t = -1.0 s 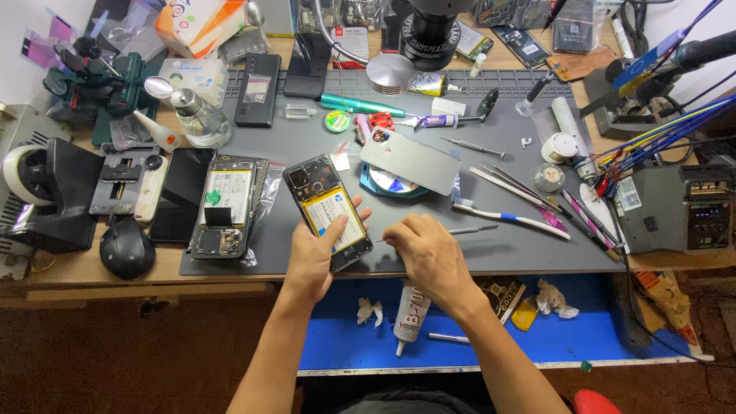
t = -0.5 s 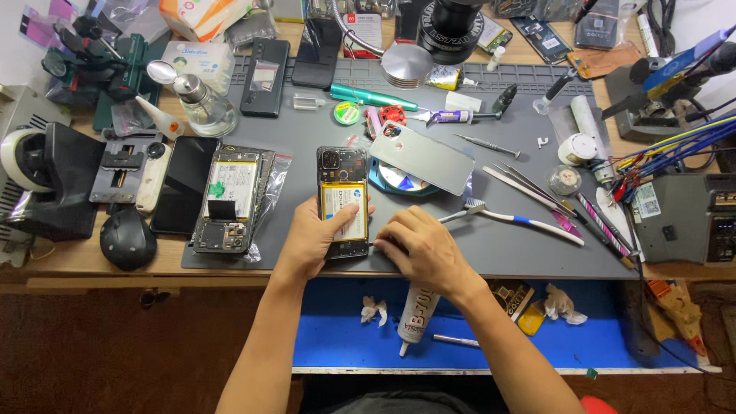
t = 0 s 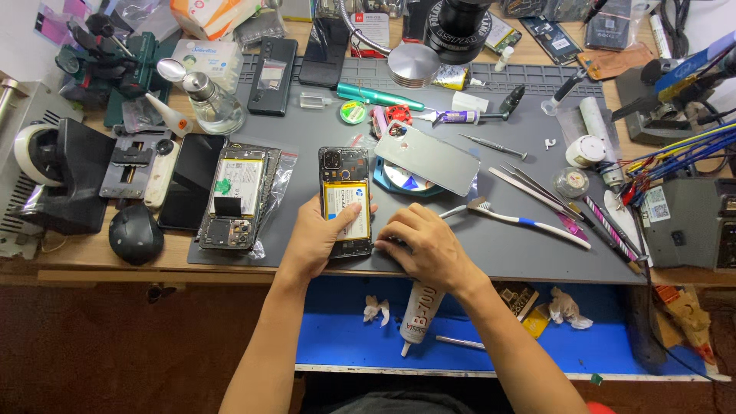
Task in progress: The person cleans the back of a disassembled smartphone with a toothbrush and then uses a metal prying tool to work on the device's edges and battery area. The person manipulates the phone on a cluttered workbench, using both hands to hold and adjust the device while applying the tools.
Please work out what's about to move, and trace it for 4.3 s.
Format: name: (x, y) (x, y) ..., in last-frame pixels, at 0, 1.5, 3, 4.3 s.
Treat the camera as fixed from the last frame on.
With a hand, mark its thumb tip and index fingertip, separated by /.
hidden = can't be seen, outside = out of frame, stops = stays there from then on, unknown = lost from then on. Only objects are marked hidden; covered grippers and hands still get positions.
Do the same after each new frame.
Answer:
opened black smartphone with yellow-edged battery: (345, 202) (343, 204) (334, 234) (324, 226)
left hand: (373, 201)/(359, 197) (373, 202)/(359, 198) (361, 238)/(348, 209) (294, 215)/(324, 187)
right hand: (375, 241)/(383, 239) (372, 245)/(385, 246) (400, 268)/(417, 278) (512, 148)/(494, 156)

